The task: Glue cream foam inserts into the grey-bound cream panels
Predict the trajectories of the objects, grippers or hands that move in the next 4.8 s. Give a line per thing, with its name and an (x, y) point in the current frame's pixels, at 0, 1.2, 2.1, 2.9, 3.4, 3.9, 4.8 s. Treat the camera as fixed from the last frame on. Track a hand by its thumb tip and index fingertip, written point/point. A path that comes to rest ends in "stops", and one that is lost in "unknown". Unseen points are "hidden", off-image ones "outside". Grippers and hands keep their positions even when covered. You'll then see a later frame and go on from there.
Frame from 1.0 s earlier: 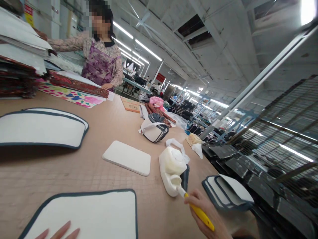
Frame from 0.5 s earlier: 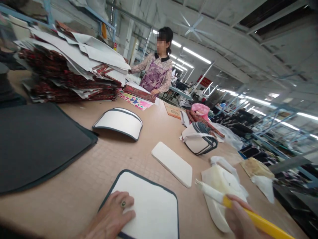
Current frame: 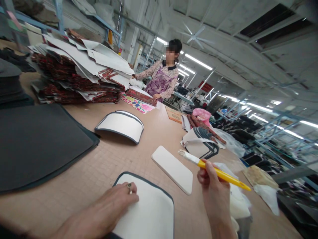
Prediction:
yellow-handled glue brush: (214, 170) (166, 182) (201, 214) outside (231, 179) (179, 146) (177, 152)
left hand: (122, 207)/(134, 207) (121, 231)/(130, 219) (115, 224)/(127, 224) (107, 214)/(135, 188) (151, 129)/(155, 125) unknown
right hand: (207, 162)/(203, 161) (154, 177)/(155, 181) (189, 207)/(192, 212) outside (224, 173)/(218, 171) (175, 143)/(175, 147) (174, 149)/(173, 153)

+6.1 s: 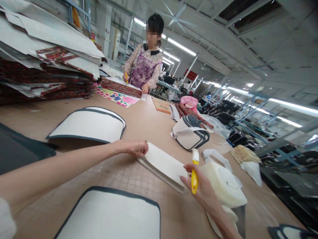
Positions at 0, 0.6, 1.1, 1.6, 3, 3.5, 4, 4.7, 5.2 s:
yellow-handled glue brush: (195, 173) (203, 159) (267, 176) outside hidden outside outside outside outside
cream foam insert: (166, 165) (172, 144) (187, 130) (141, 211) outside outside outside outside outside
left hand: (141, 155)/(142, 157) (147, 139)/(146, 139) (142, 106)/(139, 102) (48, 209)/(74, 165) outside/(74, 237) unknown
right hand: (184, 178)/(185, 168) (191, 157)/(194, 154) (242, 171)/(245, 158) outside unknown

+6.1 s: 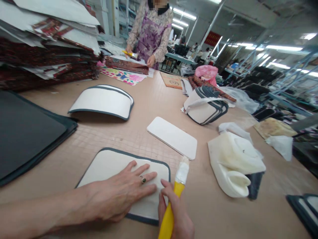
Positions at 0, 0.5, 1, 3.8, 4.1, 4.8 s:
yellow-handled glue brush: (174, 200) (161, 191) (150, 182) (119, 71) (198, 232) (162, 217)
grey-bound cream panel: (102, 102) (102, 102) (102, 102) (98, 69) (141, 145) (129, 183)
left hand: (133, 205)/(159, 189) (109, 204)/(120, 187) (108, 206)/(120, 181) (40, 72)/(57, 73) (46, 160)/(84, 154) (74, 233)/(90, 212)

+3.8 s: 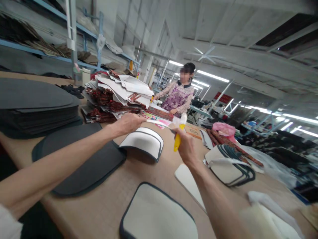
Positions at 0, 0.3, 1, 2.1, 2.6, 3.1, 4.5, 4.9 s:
yellow-handled glue brush: (180, 133) outside outside outside outside outside hidden (204, 165)
grey-bound cream panel: (157, 121) (186, 187) (162, 227) (160, 233) (155, 211) stops
left hand: (138, 123)/(142, 124) (151, 179)/(163, 182) outside outside (158, 224)/(166, 232) (180, 203)/(184, 204) unknown
right hand: (177, 139)/(171, 134) outside/(226, 231) outside outside outside outside unknown

